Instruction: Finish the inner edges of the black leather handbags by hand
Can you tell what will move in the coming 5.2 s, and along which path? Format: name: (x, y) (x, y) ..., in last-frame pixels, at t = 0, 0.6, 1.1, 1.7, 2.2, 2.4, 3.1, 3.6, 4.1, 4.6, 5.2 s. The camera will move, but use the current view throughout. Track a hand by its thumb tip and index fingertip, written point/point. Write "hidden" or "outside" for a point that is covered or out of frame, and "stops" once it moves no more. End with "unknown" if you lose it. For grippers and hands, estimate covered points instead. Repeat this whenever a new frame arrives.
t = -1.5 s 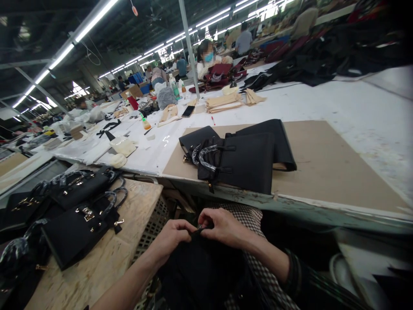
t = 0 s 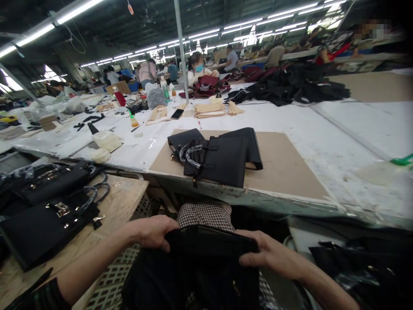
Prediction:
black leather handbag: (197, 274) (206, 264) (204, 257) (201, 261) (202, 261) (203, 261) (203, 259) (205, 261) (207, 263) (210, 264) (212, 264)
left hand: (166, 256)/(177, 245) (195, 230)/(193, 232) (197, 225)/(191, 227) (198, 223)/(194, 225) (199, 222)/(195, 225) (200, 221)/(197, 225) (199, 222)/(196, 224) (200, 223)/(195, 225) (205, 227)/(206, 233) (207, 229)/(202, 236) (211, 226)/(205, 234)
right hand: (247, 268)/(233, 253) (237, 237)/(229, 244) (233, 234)/(233, 249) (233, 235)/(246, 257) (235, 232)/(246, 254) (234, 231)/(223, 232) (216, 229)/(219, 239) (217, 233)/(218, 244) (216, 231)/(222, 244) (226, 234)/(235, 240) (251, 219)/(239, 229)

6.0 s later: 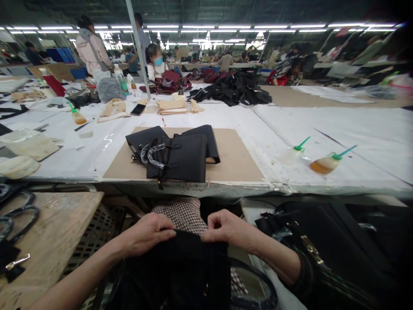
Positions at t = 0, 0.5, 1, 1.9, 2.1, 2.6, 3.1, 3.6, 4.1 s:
black leather handbag: (177, 274) (174, 272) (173, 271) (171, 271) (175, 273) (180, 263) (186, 273) (187, 269) (186, 267)
left hand: (177, 232)/(173, 240) (173, 234)/(169, 243) (176, 234)/(171, 243) (141, 263)/(156, 242) (145, 266)/(162, 247) (168, 230)/(163, 241) (170, 233)/(161, 237) (134, 257)/(120, 280) (129, 260)/(115, 289)
right hand: (200, 238)/(213, 237) (209, 220)/(211, 235) (209, 236)/(214, 244) (185, 234)/(172, 231) (190, 236)/(177, 235) (180, 228)/(186, 233) (174, 231)/(180, 235) (175, 234)/(185, 237) (174, 232)/(180, 237)

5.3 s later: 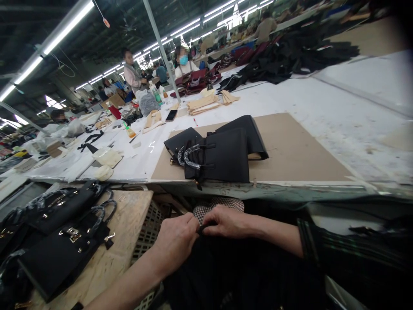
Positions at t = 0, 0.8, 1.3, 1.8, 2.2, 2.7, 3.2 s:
left hand: (195, 233)/(196, 234) (193, 228)/(193, 231) (195, 234)/(196, 232) (197, 241)/(194, 232) (195, 243)/(195, 234) (196, 242)/(195, 234) (199, 237)/(199, 239)
right hand: (206, 233)/(205, 235) (207, 231)/(204, 232) (207, 231)/(200, 226) (205, 232)/(202, 231) (204, 232)/(200, 231) (206, 232)/(202, 232) (207, 233)/(204, 232)

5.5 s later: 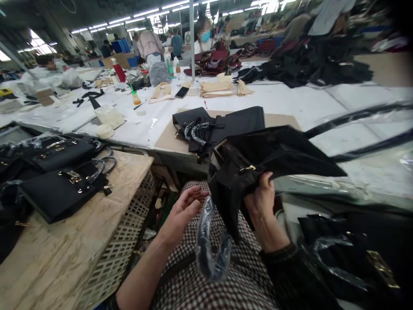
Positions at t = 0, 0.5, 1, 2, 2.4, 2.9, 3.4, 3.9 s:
black leather handbag: hidden (228, 195) (205, 208) (181, 217) (180, 216) (184, 222) (185, 228) (182, 230)
left hand: (199, 202)/(202, 190) (195, 217)/(190, 194) (175, 203)/(174, 221) (159, 212)/(156, 215) (156, 210)/(156, 207) (158, 215)/(161, 216) (160, 218)/(156, 217) (162, 219)/(156, 208)

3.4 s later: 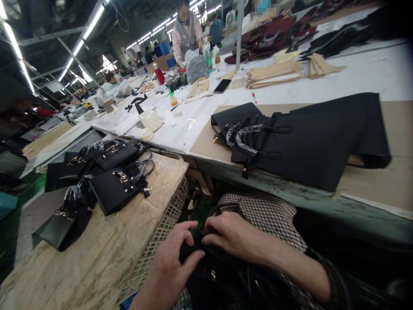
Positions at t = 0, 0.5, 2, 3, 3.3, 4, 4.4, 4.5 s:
black leather handbag: (229, 277) (225, 275) (224, 262) (221, 259) (223, 258) (224, 260) (227, 259) (227, 259)
left hand: (197, 251)/(192, 250) (199, 251)/(192, 234) (193, 238)/(194, 239) (198, 228)/(200, 236) (199, 225)/(200, 235) (209, 223)/(206, 233) (211, 224)/(210, 234) (212, 225)/(211, 234)
right hand: (205, 240)/(208, 239) (229, 240)/(228, 245) (219, 215)/(224, 218) (222, 214)/(227, 220) (222, 214)/(228, 220) (223, 216)/(230, 222) (228, 219)/(234, 224) (228, 218)/(234, 223)

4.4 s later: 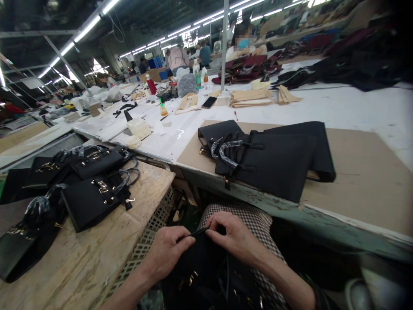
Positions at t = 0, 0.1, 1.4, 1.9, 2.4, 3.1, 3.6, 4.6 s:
black leather handbag: (208, 274) (208, 274) (208, 280) (206, 280) (207, 282) (206, 288) stops
left hand: (193, 237)/(192, 248) (194, 238)/(194, 247) (185, 254)/(186, 242) (181, 242)/(184, 244) (181, 241)/(183, 245) (180, 246)/(182, 248) (180, 248)/(183, 250) (179, 249)/(182, 252)
right hand: (210, 231)/(215, 236) (210, 230)/(215, 235) (204, 229)/(207, 237) (204, 232)/(205, 237) (205, 236)/(205, 239) (194, 238)/(193, 240) (194, 241)/(194, 245) (194, 241)/(192, 245)

